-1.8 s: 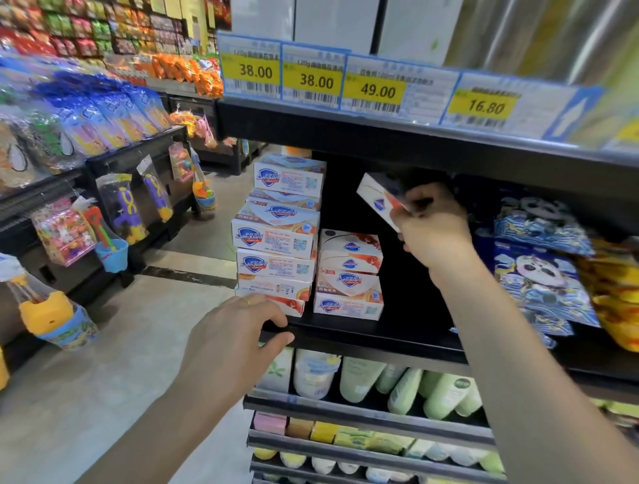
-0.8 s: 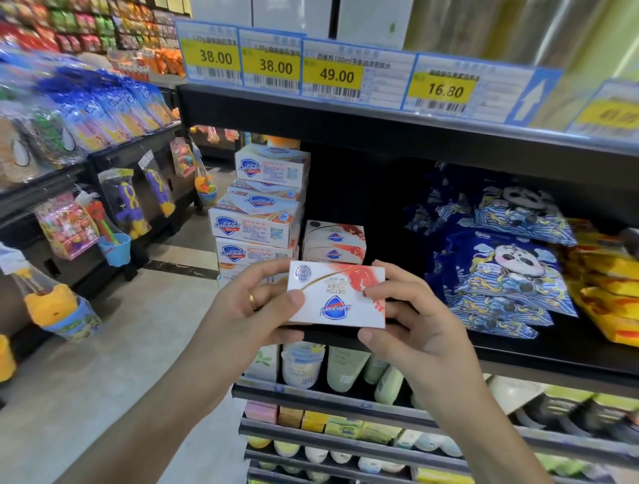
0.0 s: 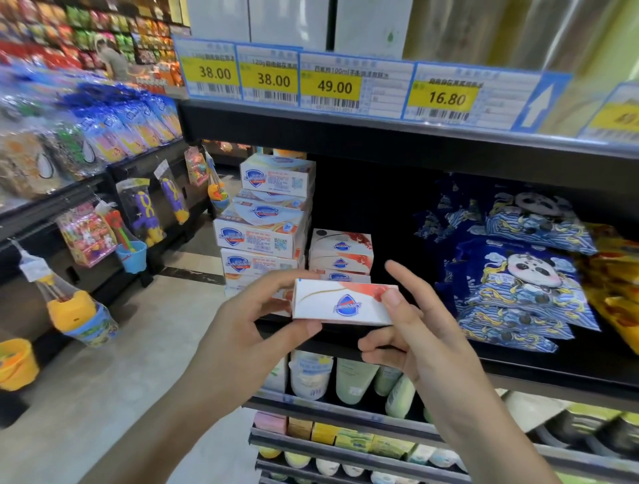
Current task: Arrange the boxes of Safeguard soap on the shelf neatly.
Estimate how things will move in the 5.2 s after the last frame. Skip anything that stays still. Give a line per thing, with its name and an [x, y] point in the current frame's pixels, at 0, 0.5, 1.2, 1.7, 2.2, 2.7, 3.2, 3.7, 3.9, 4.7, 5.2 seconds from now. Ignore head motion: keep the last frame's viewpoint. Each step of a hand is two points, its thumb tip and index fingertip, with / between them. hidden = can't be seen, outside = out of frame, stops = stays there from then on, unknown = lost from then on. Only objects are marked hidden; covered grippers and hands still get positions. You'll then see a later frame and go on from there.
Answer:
white and red Safeguard soap box: [344, 302] [342, 293] [331, 299] [343, 299] [348, 306] [340, 309] [353, 288] [351, 249] [362, 212] [350, 211] [343, 206]
left hand: [316, 327]/[320, 280] [315, 313]/[318, 278] [305, 291]/[317, 292] [282, 328]/[310, 276] [324, 328]/[327, 285] [316, 313]/[318, 293] [285, 298]/[303, 292] [307, 323]/[324, 300] [339, 325]/[362, 293] [337, 324]/[351, 306] [338, 320]/[349, 303]
right hand: [392, 302]/[384, 262] [399, 298]/[403, 251] [355, 345]/[356, 303] [372, 311]/[370, 290] [393, 306]/[371, 298] [351, 358]/[369, 294] [363, 316]/[369, 279] [363, 272]/[370, 240] [370, 224]/[376, 202] [360, 224]/[360, 209] [356, 216]/[355, 198]

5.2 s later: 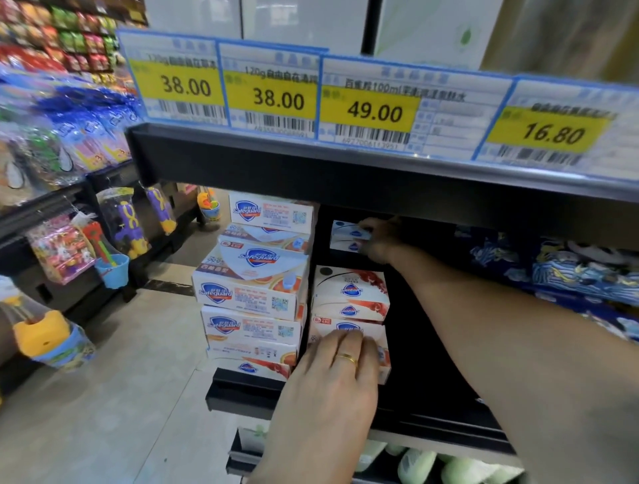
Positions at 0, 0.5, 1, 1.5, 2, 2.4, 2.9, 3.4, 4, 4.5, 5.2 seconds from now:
white and orange Safeguard soap box: [354, 341] [354, 341] [374, 359] [381, 372] [390, 283] [358, 256] [352, 245] [350, 239] [362, 271] stops
white and red Safeguard soap box: [350, 293] [347, 300] [358, 297] [373, 254] [370, 219] [359, 221] [356, 221] [356, 220] [361, 231] stops
white and red Safeguard soap box: hidden hidden [346, 320] [346, 320] [346, 320] [346, 320] [346, 320] [346, 320] [346, 320] [344, 321] [381, 252]
white and orange Safeguard soap box: [252, 276] [252, 276] [252, 276] [252, 276] [252, 276] [252, 276] [252, 276] [252, 276] [252, 276] [274, 284] [404, 353]
left hand: [350, 390]/[361, 361] [342, 382]/[357, 356] [347, 415]/[367, 373] [341, 450]/[369, 371] [376, 301]/[389, 251] [368, 261]/[367, 232] [360, 250]/[356, 242] [364, 259]/[366, 254] [364, 359]/[383, 325] [310, 312]/[260, 259] [446, 394]/[404, 326]
right hand: [362, 244]/[360, 223] [347, 314]/[328, 270] [365, 305]/[348, 262] [379, 264]/[368, 229] [376, 226]/[378, 225] [368, 228]/[365, 229] [367, 228]/[365, 228] [374, 236]/[364, 228] [355, 307]/[341, 265] [352, 326]/[341, 279] [386, 258]/[384, 228]

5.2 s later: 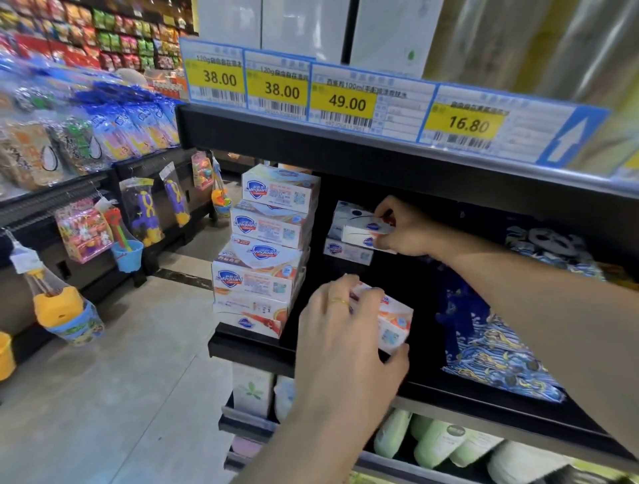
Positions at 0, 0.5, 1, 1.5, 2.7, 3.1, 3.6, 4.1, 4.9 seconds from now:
white and red Safeguard soap box: [367, 234] [351, 232] [352, 231] [348, 229] [348, 242] stops
white and orange Safeguard soap box: [377, 315] [358, 275] [358, 266] [349, 252] [331, 272] hidden hidden hidden hidden
white and orange Safeguard soap box: [258, 268] [258, 268] [258, 268] [258, 268] [262, 268] [333, 312] [365, 283] [353, 273] [348, 273]
white and orange Safeguard soap box: [281, 189] [281, 189] [281, 189] [281, 189] [292, 188] [367, 207] [375, 203] [358, 203] [347, 200]
left hand: [409, 349]/[380, 294] [371, 290]/[340, 254] [346, 275]/[343, 245] [350, 275]/[351, 247] [292, 289]/[243, 245] [377, 360]/[330, 268] [391, 304]/[350, 261] [372, 319]/[335, 287] [383, 322]/[343, 276]
right hand: [375, 244]/[375, 218] [361, 239]/[361, 220] [359, 240]/[359, 221] [356, 235]/[357, 221] [301, 201]/[313, 185] [374, 226]/[379, 206] [391, 215]/[392, 215] [372, 215]/[366, 213] [344, 192]/[351, 188]

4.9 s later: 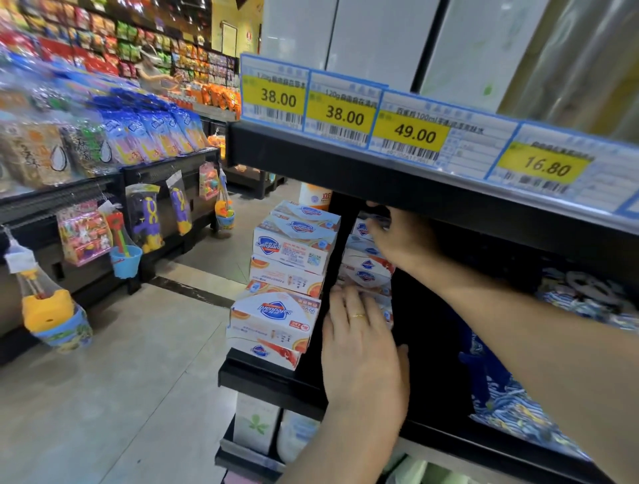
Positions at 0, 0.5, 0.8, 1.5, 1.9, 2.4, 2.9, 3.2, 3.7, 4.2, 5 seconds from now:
white and orange Safeguard soap box: [374, 304] [357, 314] stops
white and orange Safeguard soap box: [275, 316] [275, 316] [277, 315] [359, 332] [413, 290] [380, 272] [381, 266] [367, 273] [367, 273] [367, 273] hidden
white and orange Safeguard soap box: [294, 245] [294, 245] [297, 245] [404, 235] [391, 234] [379, 241] [380, 241] [368, 248] hidden hidden hidden
white and orange Safeguard soap box: [286, 276] [286, 276] [286, 276] [286, 276] [286, 276] [286, 276] [286, 276] [286, 276] [304, 269] [389, 341] [384, 294]
white and orange Safeguard soap box: [307, 215] [307, 215] [307, 215] [307, 215] [307, 215] [307, 215] [307, 215] [307, 215] [307, 224] [383, 244] [373, 256]
left hand: [406, 359]/[364, 306] [323, 335]/[260, 272] [310, 337]/[253, 278] [408, 382]/[342, 273] [439, 310]/[389, 256] [394, 289]/[351, 255] [417, 294]/[366, 238] [359, 283]/[322, 233] [329, 284]/[276, 238] [438, 363]/[369, 283] [409, 301]/[348, 258]
right hand: [367, 218]/[373, 214] [297, 260]/[307, 227] [303, 260]/[310, 227] [406, 249]/[417, 241] [400, 246]/[401, 239] [395, 254]/[390, 247] [386, 249]/[388, 248] [337, 224]/[342, 225] [319, 232]/[319, 217] [398, 260]/[393, 242] [388, 263]/[385, 251]

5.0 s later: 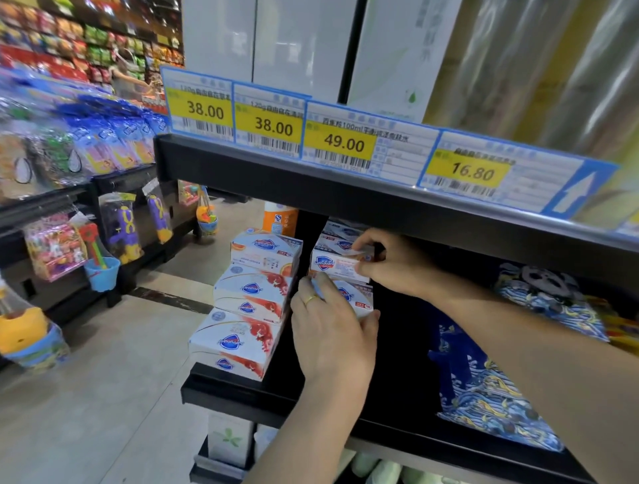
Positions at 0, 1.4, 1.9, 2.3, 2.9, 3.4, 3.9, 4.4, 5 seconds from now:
white and red Safeguard soap box: [234, 344] [234, 344] [234, 344] [234, 344] [234, 344] [244, 341] [229, 355] [296, 345] [331, 331]
white and orange Safeguard soap box: [351, 297] [325, 303] [325, 303] [325, 303] [325, 303] hidden hidden hidden hidden
white and red Safeguard soap box: [253, 291] [253, 291] [286, 337] [332, 347] [330, 345] [322, 358] stops
white and orange Safeguard soap box: [266, 250] [260, 249] [316, 249] [338, 275] [337, 277] [335, 281] [332, 285] stops
white and orange Safeguard soap box: hidden hidden [262, 269] [262, 269] [262, 269] [252, 266] [256, 266] [309, 247] [338, 258]
left hand: [375, 304]/[314, 264] [280, 306]/[236, 268] [325, 371]/[268, 281] [369, 359]/[303, 292] [368, 388]/[316, 328] [287, 350]/[225, 291] [268, 373]/[213, 300] [342, 363]/[263, 281] [378, 340]/[282, 276]
right hand: [357, 266]/[352, 254] [273, 263]/[277, 246] [329, 263]/[322, 241] [353, 287]/[347, 270] [344, 294]/[343, 270] [257, 276]/[261, 257] [271, 271]/[267, 256] [304, 259]/[302, 226] [343, 268]/[342, 244]

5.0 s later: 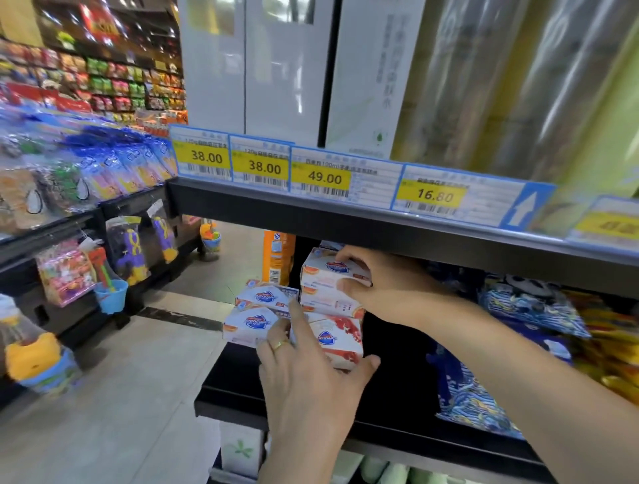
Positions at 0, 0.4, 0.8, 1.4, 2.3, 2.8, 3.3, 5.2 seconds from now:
white and orange Safeguard soap box: [335, 270] [335, 269] [341, 273] [342, 272] [330, 324] [332, 321] stops
white and orange Safeguard soap box: [254, 324] [254, 324] [254, 324] [261, 326] [243, 348] [224, 373] [214, 368] [338, 271]
white and orange Safeguard soap box: [267, 296] [267, 296] [267, 296] [267, 296] [267, 296] [250, 299] [260, 299] [353, 240]
left hand: [374, 347]/[282, 291] [349, 347]/[286, 299] [324, 350]/[267, 299] [265, 350]/[255, 298] [245, 371]/[229, 321] [227, 397]/[214, 341] [213, 391]/[204, 332] [332, 285]/[330, 249]
right hand: [340, 281]/[338, 258] [340, 276]/[337, 250] [349, 279]/[340, 258] [348, 278]/[339, 256] [340, 337]/[325, 308] [239, 303]/[243, 281] [262, 309]/[273, 279] [352, 249]/[356, 265]

